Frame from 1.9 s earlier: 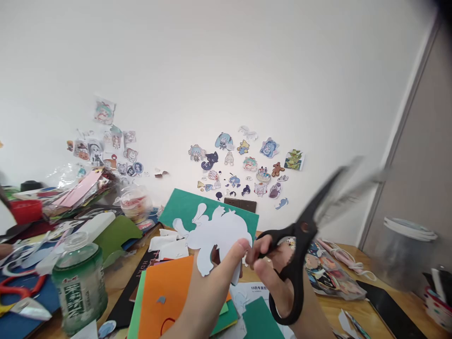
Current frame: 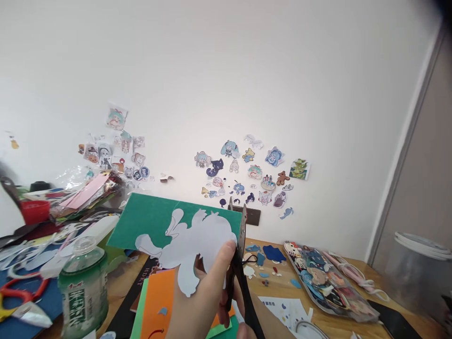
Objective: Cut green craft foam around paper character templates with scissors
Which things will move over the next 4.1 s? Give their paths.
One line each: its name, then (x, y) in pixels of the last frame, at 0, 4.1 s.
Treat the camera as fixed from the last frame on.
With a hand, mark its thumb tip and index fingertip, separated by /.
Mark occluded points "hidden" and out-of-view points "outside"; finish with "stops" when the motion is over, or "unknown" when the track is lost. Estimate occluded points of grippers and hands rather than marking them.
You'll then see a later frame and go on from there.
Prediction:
large black scissors: (239, 261) (248, 279)
left hand: (230, 238)/(225, 256) (233, 261)/(227, 276)
right hand: (232, 322)/(219, 310) (229, 338)/(236, 332)

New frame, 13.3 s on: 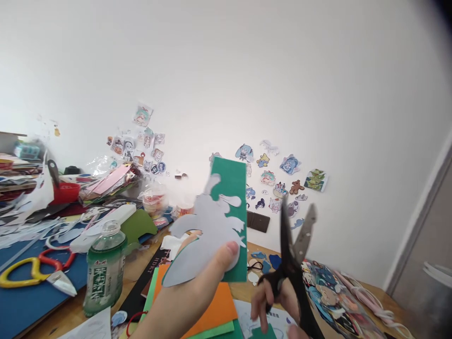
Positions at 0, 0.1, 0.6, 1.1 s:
large black scissors: (292, 266) (333, 269) (355, 268) (301, 286)
green foam sheet with white paper character template: (218, 229) (244, 249) (259, 255) (261, 293)
left hand: (230, 241)/(225, 242) (252, 263)/(243, 271) (265, 274)/(255, 274) (274, 299)/(285, 274)
right hand: (273, 301)/(270, 317) (280, 298)/(279, 296) (277, 281)/(291, 286) (288, 300)/(294, 299)

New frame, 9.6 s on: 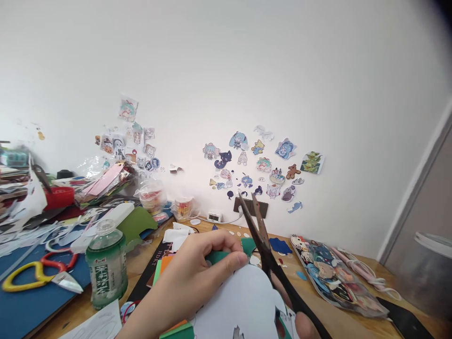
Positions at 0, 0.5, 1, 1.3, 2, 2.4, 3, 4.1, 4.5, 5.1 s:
large black scissors: hidden (286, 241) (310, 252) (356, 283) outside (422, 297) (379, 246) (334, 227) (367, 253) (383, 242)
green foam sheet with white paper character template: (237, 297) (247, 312) (259, 316) (275, 318) (301, 313) (282, 305) (254, 250) (250, 243) (264, 228) (258, 245)
left hand: (243, 250)/(238, 266) (257, 266)/(255, 281) (268, 286)/(264, 291) (263, 281)/(276, 299) (301, 338)/outside (270, 287)/(278, 303) (205, 200)/(243, 212) (255, 253)/(249, 255) unknown

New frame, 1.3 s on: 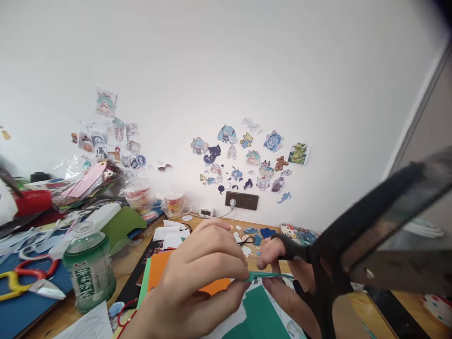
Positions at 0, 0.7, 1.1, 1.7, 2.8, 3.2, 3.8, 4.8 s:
large black scissors: (328, 262) (443, 302) (382, 268) (350, 226) (312, 212) (341, 234) (355, 222) (343, 243)
green foam sheet with white paper character template: (253, 301) (275, 295) (260, 289) (237, 240) (235, 234) (248, 218) (241, 235) (237, 218)
left hand: (242, 268)/(252, 284) (273, 318)/outside (249, 273)/(256, 288) (187, 194)/(228, 204) (238, 243)/(233, 245) unknown
right hand: (267, 274)/(264, 265) (343, 269)/(329, 293) (276, 276)/(290, 275) (273, 239)/(287, 251) (259, 238)/(275, 241) (267, 232)/(284, 246) (275, 231)/(292, 236) (263, 240)/(281, 252)

